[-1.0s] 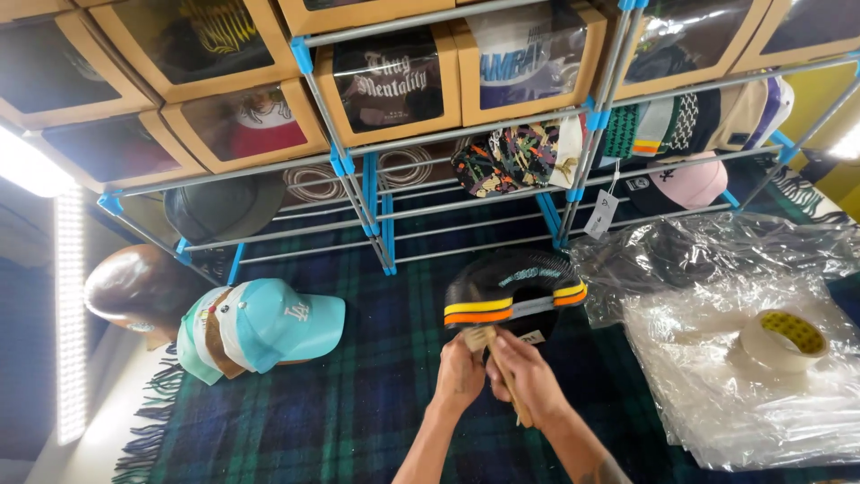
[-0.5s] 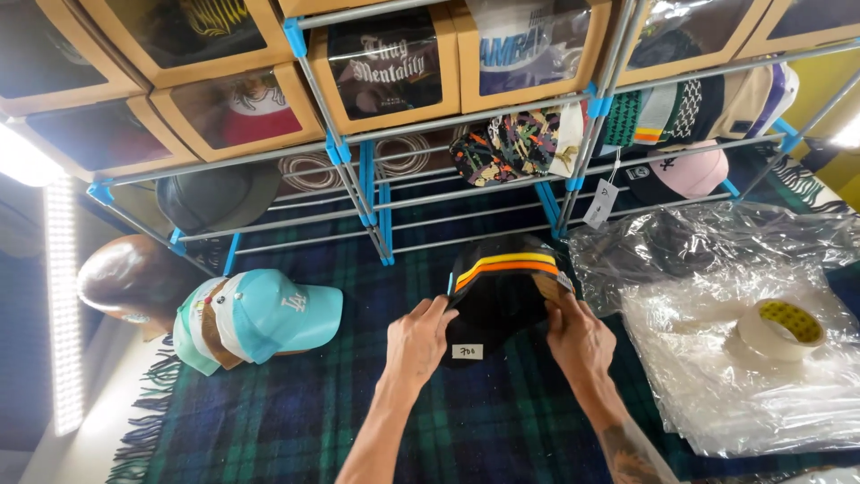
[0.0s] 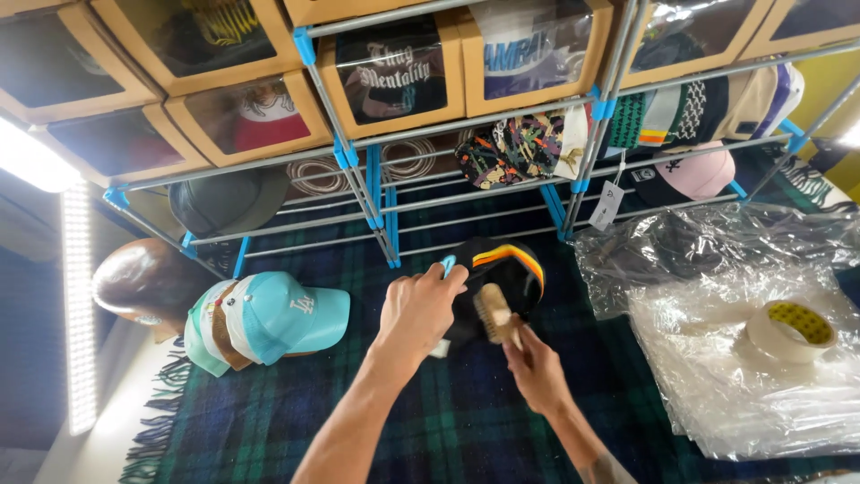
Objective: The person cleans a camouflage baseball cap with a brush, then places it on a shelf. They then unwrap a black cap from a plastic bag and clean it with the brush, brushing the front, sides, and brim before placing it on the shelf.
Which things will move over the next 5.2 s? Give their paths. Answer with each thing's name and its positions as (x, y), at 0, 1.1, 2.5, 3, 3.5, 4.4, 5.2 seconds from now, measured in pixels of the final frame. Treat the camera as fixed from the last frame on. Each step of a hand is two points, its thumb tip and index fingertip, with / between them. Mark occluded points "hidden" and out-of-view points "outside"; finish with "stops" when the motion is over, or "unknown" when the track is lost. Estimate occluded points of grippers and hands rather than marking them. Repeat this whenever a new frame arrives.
black cap with blue lettering and yellow-orange stripes: (492, 289) (534, 292) (479, 280) (455, 294) (421, 301) (479, 305) (450, 314)
wooden cleaning brush: (500, 323) (545, 316) (557, 304) (510, 333) (508, 353) (465, 329) (532, 294)
left hand: (454, 289)/(453, 286) (493, 323)/(489, 324) (458, 323)/(440, 312) (420, 329)/(436, 294) (404, 341)/(416, 316) (426, 345)/(457, 314) (411, 362)/(425, 336)
right hand: (508, 340)/(514, 311) (546, 295)/(531, 291) (524, 327)/(539, 313) (521, 350)/(520, 313) (516, 367)/(516, 333) (478, 345)/(480, 309) (561, 296)/(546, 267)

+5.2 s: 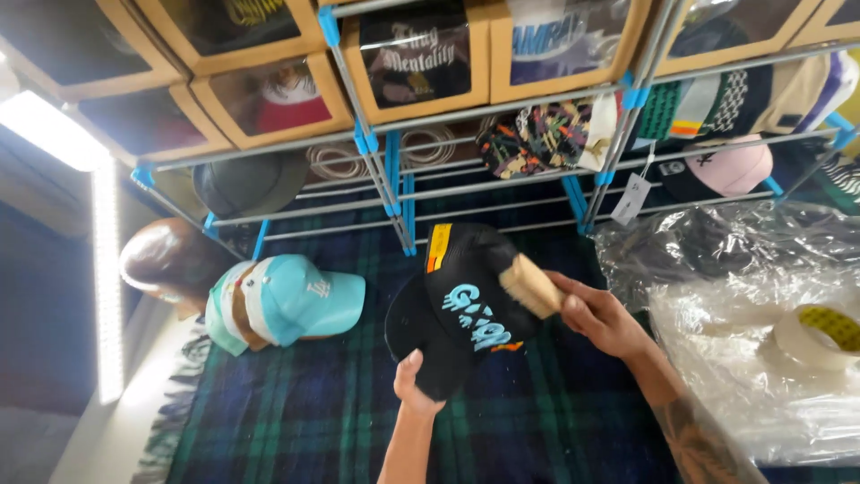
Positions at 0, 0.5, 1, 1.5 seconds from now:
black cap with blue lettering and yellow-orange stripes: (460, 309) (457, 316) (477, 309) (485, 296)
wooden cleaning brush: (543, 292) (553, 291) (500, 282) (465, 323)
left hand: (419, 355)/(433, 331) (435, 371)/(432, 355) (500, 368)/(493, 343) (404, 337)/(453, 317)
right hand: (572, 295)/(559, 264) (568, 307)/(555, 276) (506, 319)/(505, 284) (478, 352)/(473, 314)

